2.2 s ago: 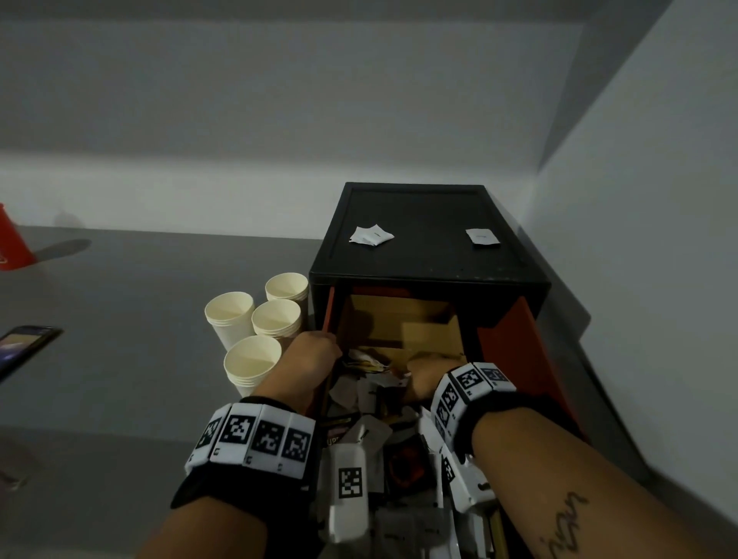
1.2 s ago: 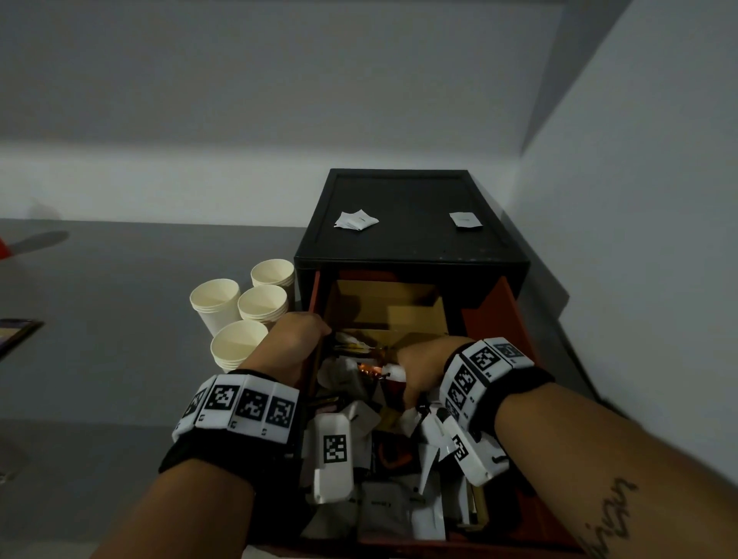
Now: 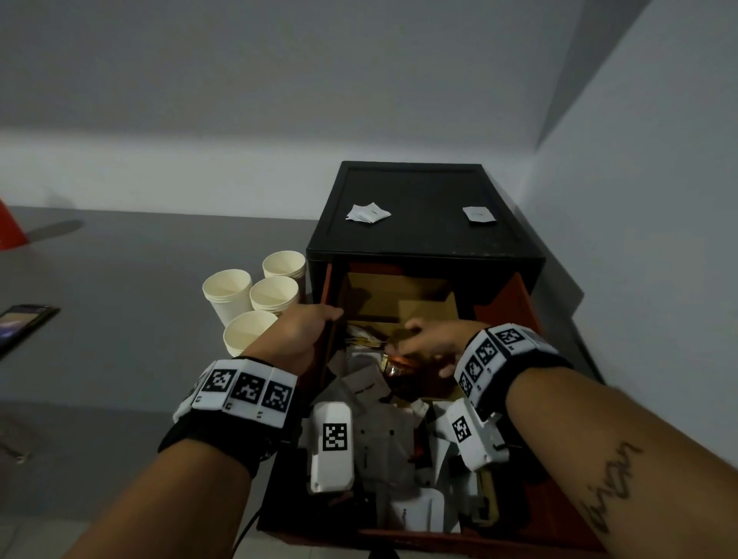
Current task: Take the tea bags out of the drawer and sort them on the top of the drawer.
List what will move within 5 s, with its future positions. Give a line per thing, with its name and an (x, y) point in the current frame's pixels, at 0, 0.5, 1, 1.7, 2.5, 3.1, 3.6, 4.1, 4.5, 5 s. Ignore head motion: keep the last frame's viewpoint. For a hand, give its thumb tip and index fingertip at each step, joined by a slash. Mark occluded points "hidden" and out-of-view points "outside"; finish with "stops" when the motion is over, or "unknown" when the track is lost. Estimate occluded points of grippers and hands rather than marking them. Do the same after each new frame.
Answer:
first bunch of white sachets: hidden hidden (355, 324) (385, 284) (403, 290) (377, 317) (379, 325) (370, 322) (368, 321) (365, 317)
gold and orange packets: hidden hidden hidden (416, 342) (416, 367) (384, 370) (377, 382) (370, 375) (368, 375) (366, 369)
small bunch of white sugar sachets: hidden hidden hidden hidden (441, 238) (436, 274) (439, 300) (454, 277) (463, 280) (441, 280)
left hand: (340, 315)/(345, 316) (338, 318)/(350, 320) (338, 319)/(348, 322) (363, 260)/(381, 275) (413, 297)/(419, 277) (390, 321)/(395, 295) (388, 332)/(392, 311) (379, 327)/(378, 309) (375, 327)/(374, 308) (372, 320)/(367, 303)
right hand: (386, 350)/(404, 328) (338, 374)/(351, 344) (339, 343)/(344, 352) (382, 302)/(380, 257) (393, 309)/(397, 260) (437, 301)/(425, 303) (435, 300)/(435, 305) (459, 304)/(451, 288) (456, 281)/(479, 287) (443, 277)/(436, 270)

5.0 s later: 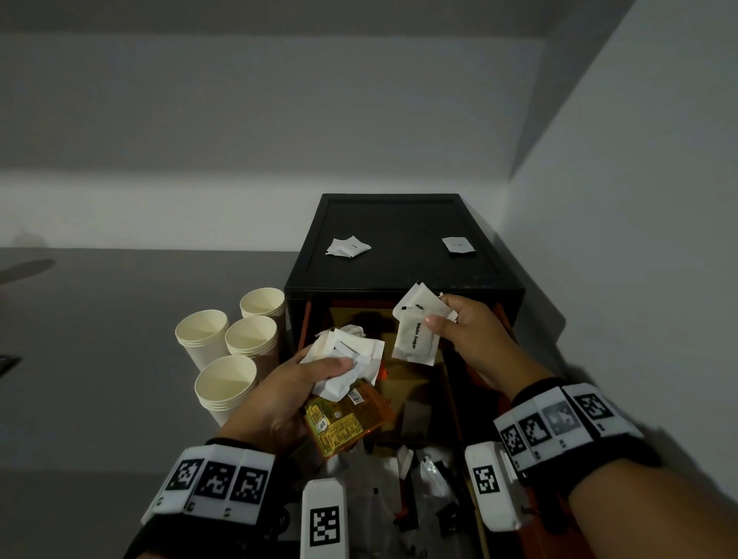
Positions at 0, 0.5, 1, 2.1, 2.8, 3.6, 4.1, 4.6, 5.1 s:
first bunch of white sachets: (345, 361) (338, 358) (332, 355) (332, 357) (332, 357) (336, 362) (319, 350) (302, 314) (301, 306)
gold and orange packets: (347, 418) (340, 415) (336, 409) (337, 411) (338, 413) (337, 421) (320, 408) (336, 360) (377, 326)
small bunch of white sugar sachets: (420, 324) (412, 340) (386, 345) stops
small white sachet: hidden hidden (411, 335) (442, 266) (418, 280) (361, 261) stops
tea bag with yellow tag: hidden hidden hidden hidden hidden hidden (392, 309) (392, 399) (392, 399)
left hand: (351, 366)/(348, 345) (342, 362)/(345, 340) (339, 358)/(343, 336) (340, 359)/(344, 338) (340, 360)/(344, 337) (344, 364)/(347, 338) (325, 354)/(330, 335) (318, 314)/(306, 297) (314, 305)/(301, 287)
right hand: (424, 315)/(417, 309) (418, 319)/(424, 340) (421, 325)/(414, 333) (456, 275)/(446, 267) (446, 273)/(437, 259) (338, 293)/(332, 293) (393, 302)/(384, 296) (354, 322)/(350, 329) (389, 330)/(382, 320)

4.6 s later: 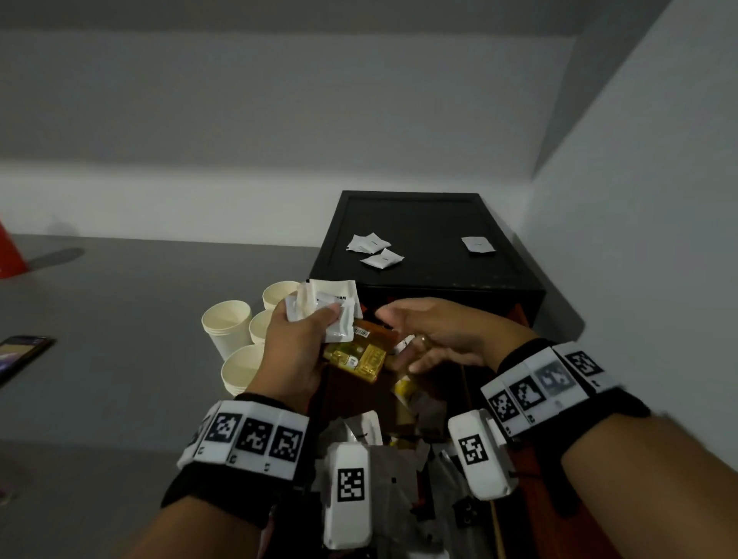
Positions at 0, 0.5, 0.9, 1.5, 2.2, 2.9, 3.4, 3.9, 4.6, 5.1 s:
first bunch of white sachets: (326, 307) (325, 299) (334, 300) (361, 294) (370, 289) (361, 291) (365, 301) (343, 305) (371, 319) (343, 311)
gold and orange packets: (361, 352) (402, 320) (419, 289) (473, 252) (483, 249) stops
white creamer sachet: hidden hidden hidden hidden (395, 290) (450, 265) (467, 257) stops
white sugar sachet: hidden hidden hidden hidden hidden (377, 285) (387, 295) (409, 311) hidden hidden
pale unwrapped tea bag: hidden hidden hidden hidden hidden hidden hidden (342, 292) (387, 301) (422, 318)
red and orange creamer packet: hidden hidden hidden hidden hidden (386, 319) (391, 329) (374, 315) (375, 311) (376, 307)
left hand: (342, 308)/(330, 291) (339, 299)/(325, 280) (347, 295)/(326, 277) (368, 287)/(355, 271) (369, 274)/(374, 269) (362, 281)/(358, 276) (373, 290)/(370, 282) (347, 300)/(339, 289) (389, 325)/(381, 294) (350, 317)/(347, 292)
right hand: (378, 316)/(372, 323) (412, 326)/(405, 316) (431, 298)/(424, 285) (499, 269)/(496, 274) (390, 296)/(380, 259) (472, 265)/(470, 247) (401, 280)/(398, 277) (428, 316)/(426, 316) (377, 299)/(378, 292) (410, 312)/(410, 302)

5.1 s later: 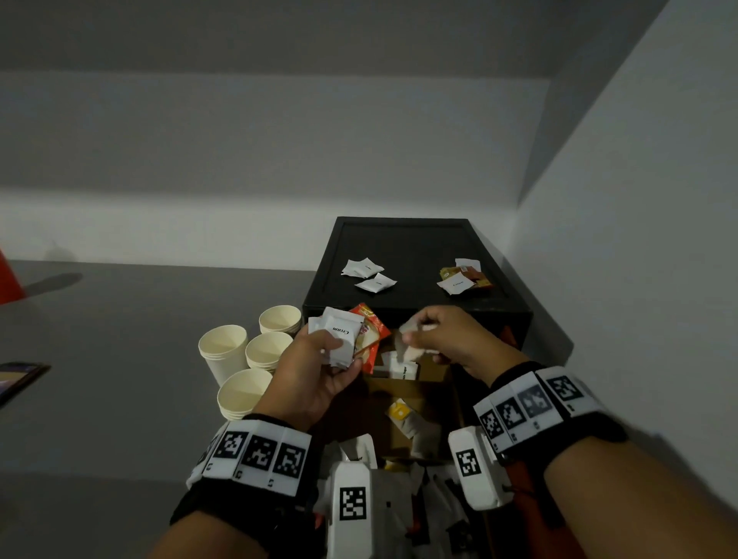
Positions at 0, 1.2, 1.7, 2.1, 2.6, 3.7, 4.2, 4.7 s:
first bunch of white sachets: (338, 335) (353, 336) (349, 334) (357, 342) (356, 332) hidden hidden hidden
pale unwrapped tea bag: (413, 341) (416, 433) stops
white creamer sachet: (340, 331) (437, 274) hidden hidden hidden hidden hidden hidden
red and orange creamer packet: (369, 331) (391, 326) (380, 318) (371, 329) (403, 282) (418, 312) (464, 281) (462, 287)
white creamer sachet: hidden (351, 331) (346, 327) (378, 292) (425, 261) (431, 292) (484, 273) (476, 296)
left hand: (344, 341)/(342, 316) (365, 328)/(364, 308) (350, 330)/(356, 303) (363, 332)/(365, 305) (354, 339)/(356, 297) (358, 331)/(356, 306) (325, 392)/(329, 364) (321, 401)/(328, 365)
right hand: (402, 335)/(402, 326) (457, 280)/(451, 276) (387, 292)/(388, 280) (372, 292)/(376, 282) (417, 264)/(423, 246) (429, 294)/(429, 280) (481, 274)/(484, 275) (474, 279)/(494, 261)

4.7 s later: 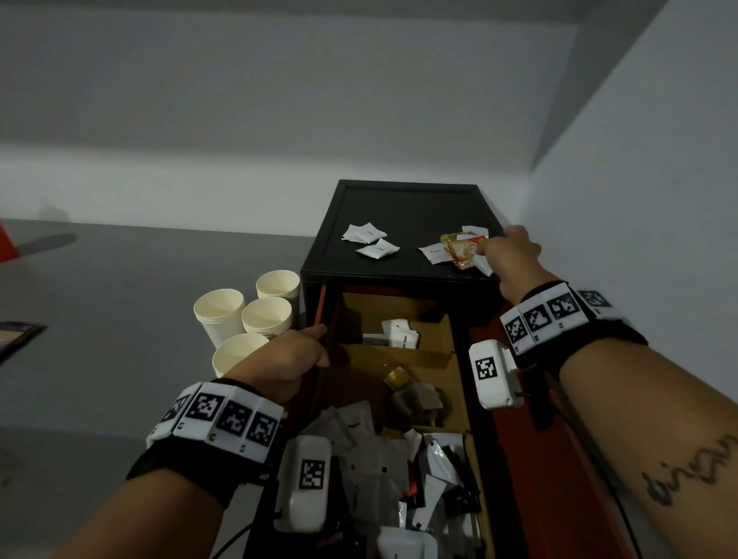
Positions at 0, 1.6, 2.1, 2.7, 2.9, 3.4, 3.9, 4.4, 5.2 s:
black and red coffee sachet: hidden hidden (379, 364) (400, 310) (396, 293) (400, 276) (450, 263) (448, 311) (376, 247)
second bunch of white sachets: hidden hidden (420, 419) (397, 371) (391, 351) (384, 335) (362, 327) (320, 305) (344, 287)
left hand: (319, 368)/(327, 332) (313, 378)/(326, 350) (355, 311)/(366, 315) (395, 337)/(399, 320) (401, 327)/(396, 300) (396, 318)/(393, 286) (368, 321)/(362, 288) (326, 297)/(315, 272) (348, 281)/(341, 256)
right hand: (482, 246)/(504, 228) (339, 504)/(326, 479) (385, 398)/(364, 363) (386, 335)/(393, 328) (394, 304)/(384, 305) (407, 285)/(407, 277) (462, 274)/(459, 269) (466, 316)/(465, 297) (386, 246)/(383, 221)

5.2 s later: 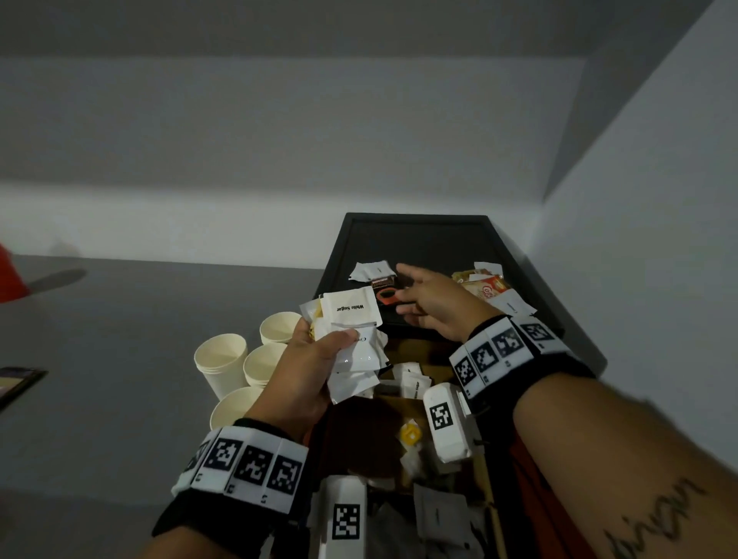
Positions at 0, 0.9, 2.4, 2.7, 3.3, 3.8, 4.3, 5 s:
white creamer sachet: (512, 304) (512, 304) hidden hidden hidden hidden hidden (488, 288)
second bunch of white sachets: (351, 341) (368, 320) (354, 313) (334, 310) (349, 320) (356, 320) (350, 324) (350, 317)
white sugar sachet: hidden (393, 306) (415, 312) hidden hidden hidden hidden hidden
left hand: (355, 334)/(347, 307) (358, 306)/(356, 292) (351, 295)/(354, 289) (327, 289)/(330, 284) (346, 298)/(347, 290) (352, 299)/(355, 290) (347, 303)/(349, 296) (347, 297)/(347, 292)
right hand: (395, 292)/(392, 264) (399, 298)/(392, 278) (434, 310)/(427, 313) (428, 361)/(412, 351) unknown

